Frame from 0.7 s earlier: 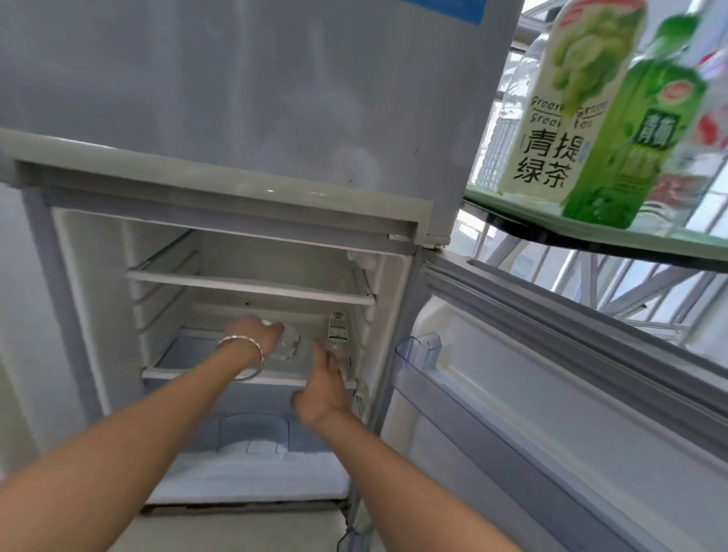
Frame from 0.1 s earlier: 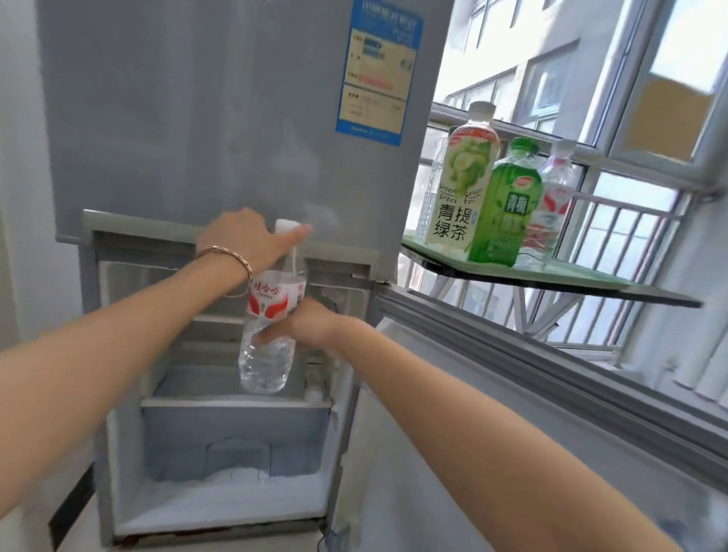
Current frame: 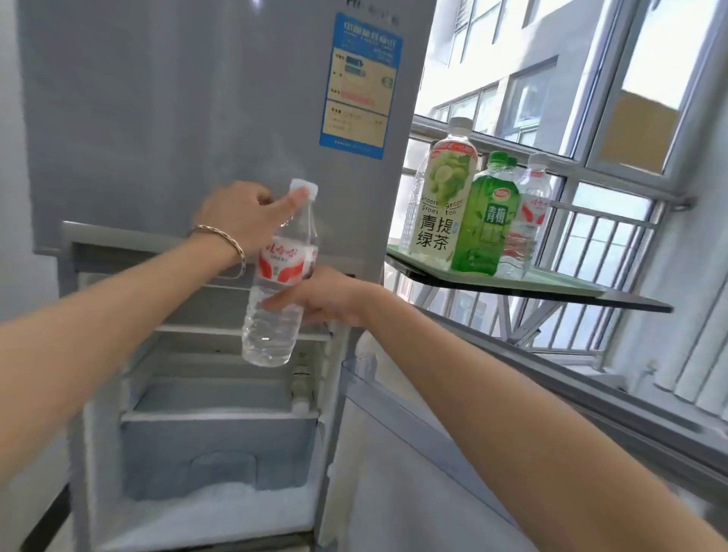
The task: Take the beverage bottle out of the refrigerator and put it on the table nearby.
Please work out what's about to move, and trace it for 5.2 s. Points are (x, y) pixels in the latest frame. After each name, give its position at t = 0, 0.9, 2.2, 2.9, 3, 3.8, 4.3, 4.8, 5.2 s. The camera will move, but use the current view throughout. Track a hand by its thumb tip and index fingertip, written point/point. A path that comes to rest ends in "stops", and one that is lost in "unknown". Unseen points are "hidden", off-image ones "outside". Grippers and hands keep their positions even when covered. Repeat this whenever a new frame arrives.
clear water bottle with red label: (280, 279) (464, 199) stops
white-capped tea bottle with green neck band: (301, 385) (301, 385) (301, 375) (296, 374) (282, 387) (362, 210) (554, 165) (503, 212) (500, 214)
left hand: (309, 186)/(267, 233) (462, 229)/(458, 212) (257, 391)/(250, 384) (261, 384)/(254, 366) (265, 380)/(256, 355) (401, 188)/(364, 187) (546, 200)/(525, 185) (535, 256)/(516, 251) (476, 275)/(483, 290)
right hand: (268, 312)/(270, 288) (468, 234)/(462, 218) (277, 423)/(291, 402) (292, 395)/(285, 362) (280, 383)/(280, 352) (346, 254)/(374, 215) (497, 208)/(545, 200) (498, 251)/(504, 246) (507, 270)/(510, 254)

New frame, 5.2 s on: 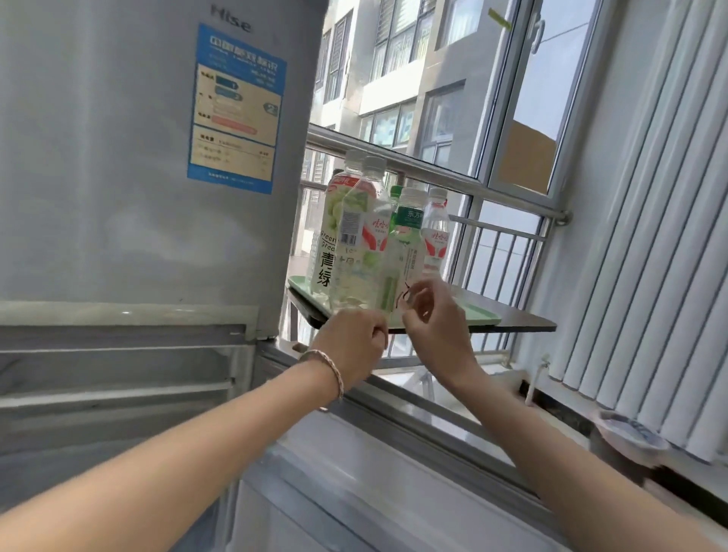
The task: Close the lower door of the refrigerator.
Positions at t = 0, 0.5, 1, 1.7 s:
gray lower refrigerator door: (387, 489) outside outside outside
left hand: (375, 324)/(383, 338) (356, 386)/(362, 380) (296, 430)/(295, 395) (50, 448)/(76, 363)
right hand: (407, 314)/(410, 298) (373, 398)/(355, 391) (303, 444)/(278, 439) outside/(84, 376)

